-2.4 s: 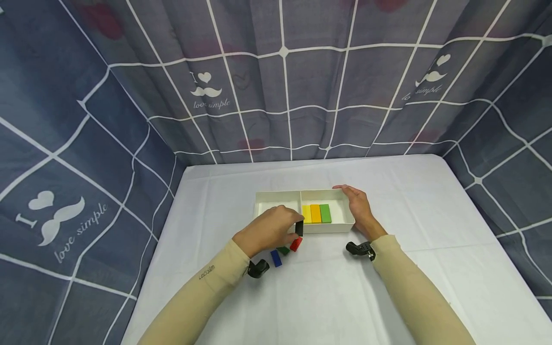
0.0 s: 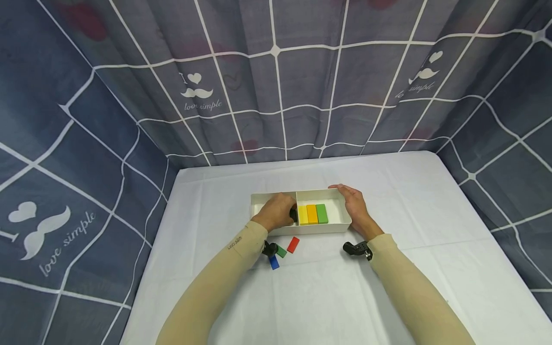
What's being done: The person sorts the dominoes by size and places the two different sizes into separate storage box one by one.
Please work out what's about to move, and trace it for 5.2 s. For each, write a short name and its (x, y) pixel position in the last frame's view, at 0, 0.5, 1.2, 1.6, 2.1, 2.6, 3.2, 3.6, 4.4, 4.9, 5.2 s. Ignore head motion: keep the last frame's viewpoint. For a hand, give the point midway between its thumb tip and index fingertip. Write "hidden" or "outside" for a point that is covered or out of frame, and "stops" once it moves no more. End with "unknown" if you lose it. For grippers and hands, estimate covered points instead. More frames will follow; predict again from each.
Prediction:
left hand: (291, 218) (293, 217) (291, 215) (287, 214) (292, 222) (292, 235) (279, 255) (270, 262) (271, 266) (273, 261) (272, 259)

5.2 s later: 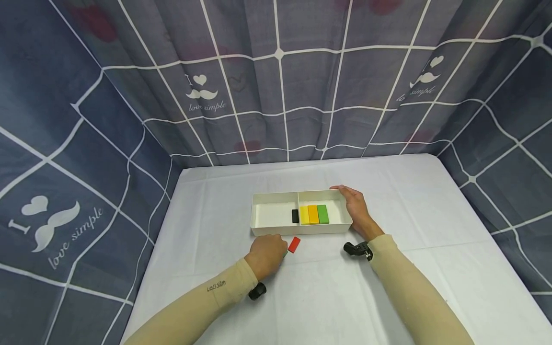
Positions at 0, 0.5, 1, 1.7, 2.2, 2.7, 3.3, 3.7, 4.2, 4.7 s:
blue domino: hidden hidden (278, 234) (277, 214) (283, 214) (287, 213) (291, 217) stops
left hand: (274, 258) (274, 254) (272, 238) (272, 215) (278, 214) (283, 214) (285, 219) stops

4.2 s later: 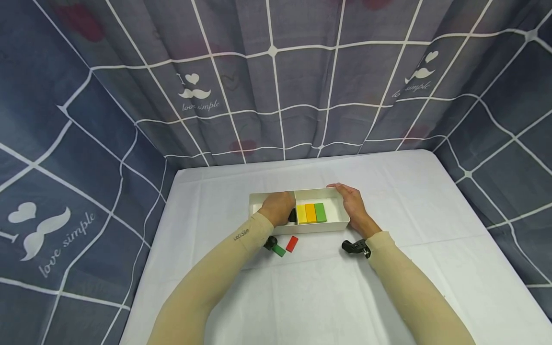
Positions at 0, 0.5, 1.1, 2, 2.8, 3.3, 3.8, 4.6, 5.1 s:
left hand: (285, 216) (286, 219) (284, 220) (283, 216) (281, 233) (279, 249) (276, 257) (278, 254) (279, 253)

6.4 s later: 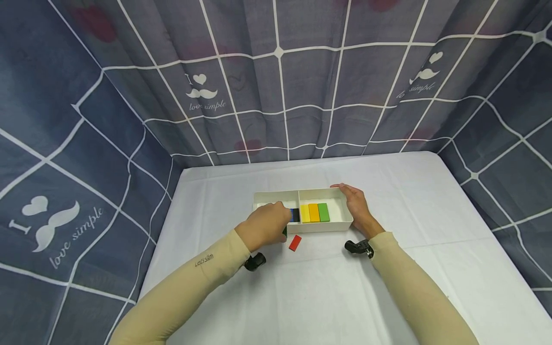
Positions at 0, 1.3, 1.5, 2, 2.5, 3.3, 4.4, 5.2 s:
small dark green domino: (285, 232) (278, 210) (280, 211) (284, 214) (285, 216) (285, 216) hidden hidden
left hand: (280, 236) (275, 211) (277, 213) (281, 218) (281, 218) (283, 219) (288, 220) (291, 241)

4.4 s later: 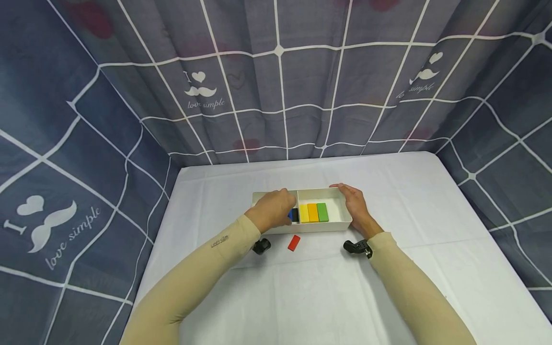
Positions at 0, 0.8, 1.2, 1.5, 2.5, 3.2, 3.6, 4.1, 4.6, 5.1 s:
red domino: (294, 242) (294, 242) (294, 242) (294, 242) hidden hidden hidden (298, 244) (281, 218) (275, 213)
left hand: (287, 220) (290, 241) (290, 250) (289, 252) (294, 245) (294, 243) (294, 247) (292, 245) (278, 223) (271, 218)

